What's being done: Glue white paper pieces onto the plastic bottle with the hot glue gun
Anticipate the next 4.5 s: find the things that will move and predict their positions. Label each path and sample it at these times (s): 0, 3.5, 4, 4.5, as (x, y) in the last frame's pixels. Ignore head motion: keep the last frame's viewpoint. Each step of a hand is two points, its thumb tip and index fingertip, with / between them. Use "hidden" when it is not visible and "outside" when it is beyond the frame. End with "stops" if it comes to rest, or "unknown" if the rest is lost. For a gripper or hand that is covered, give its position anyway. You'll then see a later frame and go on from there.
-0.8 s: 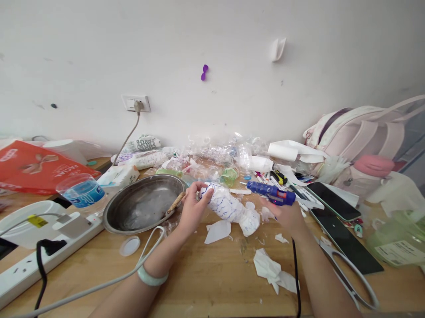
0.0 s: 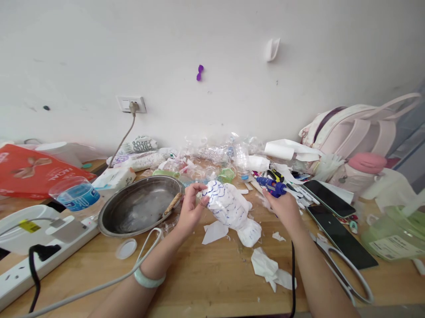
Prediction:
blue hot glue gun: (272, 186) (266, 199) stops
right hand: (264, 191)/(267, 193) (304, 206)/(304, 201) unknown

